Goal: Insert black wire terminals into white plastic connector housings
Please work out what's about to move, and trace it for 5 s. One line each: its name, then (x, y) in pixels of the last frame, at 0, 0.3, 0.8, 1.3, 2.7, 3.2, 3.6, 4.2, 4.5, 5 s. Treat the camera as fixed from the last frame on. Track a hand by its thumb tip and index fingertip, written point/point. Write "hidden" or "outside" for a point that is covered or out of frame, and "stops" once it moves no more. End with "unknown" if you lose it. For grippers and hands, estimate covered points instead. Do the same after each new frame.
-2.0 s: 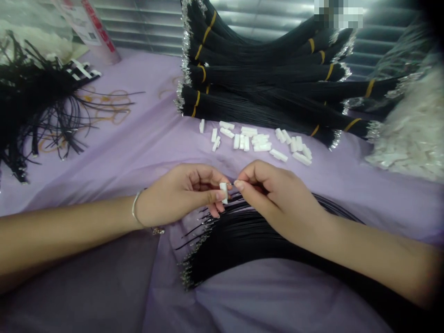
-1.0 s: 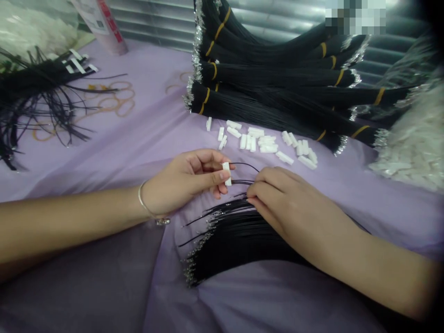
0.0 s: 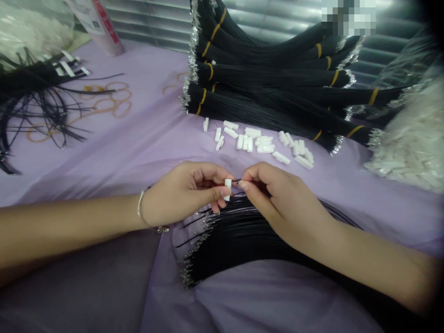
white plastic connector housing: (228, 190) (228, 192) (226, 176) (226, 176) (234, 177) (229, 179) (228, 175) (224, 178) (225, 178) (222, 182)
black wire with metal terminals: (238, 181) (234, 186) (244, 171) hidden hidden hidden hidden hidden hidden hidden
black wire with metal terminals: hidden hidden hidden hidden hidden hidden hidden (227, 217) (230, 212) (237, 193)
left hand: (235, 194)/(241, 190) (236, 196)/(240, 195) (234, 180)/(236, 173) (233, 179)/(236, 174) (231, 198)/(252, 163) (231, 188)/(232, 183) (231, 183)/(232, 182) (228, 184)/(237, 177) (229, 185)/(236, 179) (229, 186)/(235, 181)
right hand: (244, 185)/(243, 190) (241, 189)/(239, 192) (240, 205)/(237, 205) (241, 200)/(236, 207) (257, 189)/(248, 179) (248, 207)/(244, 196) (230, 229)/(230, 234) (234, 217)/(231, 226) (240, 212)/(238, 220) (245, 195)/(247, 203)

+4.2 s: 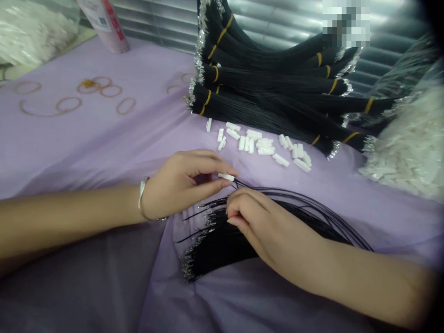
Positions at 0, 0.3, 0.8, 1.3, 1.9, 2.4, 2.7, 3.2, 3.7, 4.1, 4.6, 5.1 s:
black wire with metal terminals: (228, 216) (231, 210) (238, 192) (237, 194) (237, 194) (236, 194) (237, 192) (235, 192) (233, 192) (232, 191) (230, 190) hidden
left hand: (230, 183)/(239, 177) (231, 183)/(238, 178) (231, 184)/(237, 180) (231, 186)/(233, 181) (232, 186)/(231, 179) (231, 185)/(231, 179) (231, 185)/(231, 179) (231, 185)/(232, 179) (232, 186)/(231, 182) (232, 185)/(231, 181) (235, 188)/(233, 181) (232, 177)/(231, 170)
right hand: (235, 215)/(232, 224) (241, 210)/(239, 217) (246, 194)/(247, 202) (247, 197)/(249, 205) (246, 198)/(250, 206) (246, 198)/(250, 206) (245, 197)/(248, 205) (244, 195)/(246, 205) (240, 194)/(241, 204) (238, 191)/(242, 204) (235, 192)/(237, 202) (232, 213)/(231, 219)

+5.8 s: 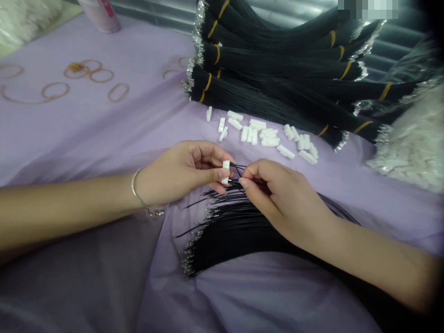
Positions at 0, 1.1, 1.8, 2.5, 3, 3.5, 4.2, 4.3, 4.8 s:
white plastic connector housing: (225, 171) (227, 163) (225, 168) (226, 175) (227, 181) (226, 169) stops
black wire with metal terminals: hidden (225, 198) (241, 171) (241, 172) (238, 178) hidden hidden hidden hidden
black wire with metal terminals: hidden hidden hidden hidden hidden (225, 207) (247, 171) stops
left hand: (235, 175)/(236, 169) (234, 170)/(235, 163) (236, 172)/(236, 166) (240, 180)/(239, 177) (237, 185)/(238, 181) (236, 172)/(237, 168) (233, 174)/(234, 170) stops
right hand: (244, 183)/(244, 188) (233, 194)/(232, 200) (248, 177)/(246, 185) (250, 178)/(249, 186) (245, 179)/(245, 187) (232, 202)/(231, 209) (253, 177)/(257, 183) stops

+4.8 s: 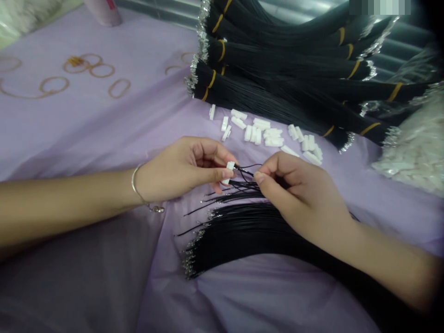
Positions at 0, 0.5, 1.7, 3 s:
black wire with metal terminals: (250, 173) (248, 174) (250, 174) (239, 178)
left hand: (236, 176)/(239, 173) (235, 178)/(238, 175) (237, 176)/(236, 171) (236, 187)/(236, 182)
right hand: (257, 176)/(262, 188) (256, 177)/(259, 187) (257, 178)/(263, 189) (243, 180)/(242, 189)

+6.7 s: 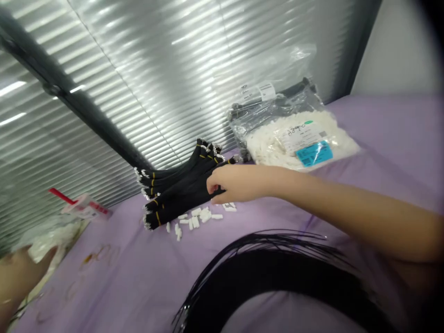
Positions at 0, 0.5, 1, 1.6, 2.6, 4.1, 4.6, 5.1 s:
white plastic connector housing: hidden (203, 222) (200, 223) (196, 218) hidden (191, 225) stops
right hand: (214, 202)/(211, 197) (206, 224)/(209, 223) (202, 229)/(208, 225) (206, 232)/(211, 229) unknown

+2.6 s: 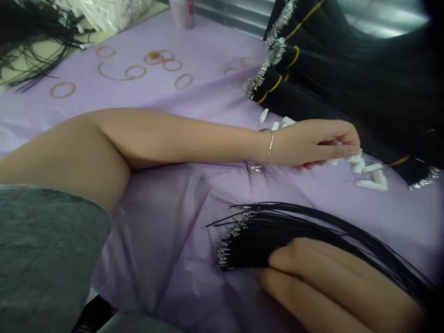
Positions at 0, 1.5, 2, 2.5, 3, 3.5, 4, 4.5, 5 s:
white plastic connector housing: hidden (341, 145) (337, 149) (337, 150) (329, 154) (322, 150) (320, 160) (319, 170) hidden
black wire with metal terminals: hidden (396, 243) (386, 242) (391, 245) (388, 243) (378, 237) (374, 243) (376, 244) (381, 230)
left hand: (351, 152)/(353, 156) (368, 135)/(354, 146) (365, 140)/(347, 146) (369, 143)/(355, 144) (360, 141)/(349, 144) (387, 91)/(343, 150) (391, 92)/(336, 161) (401, 115)/(318, 165) (406, 126)/(329, 163)

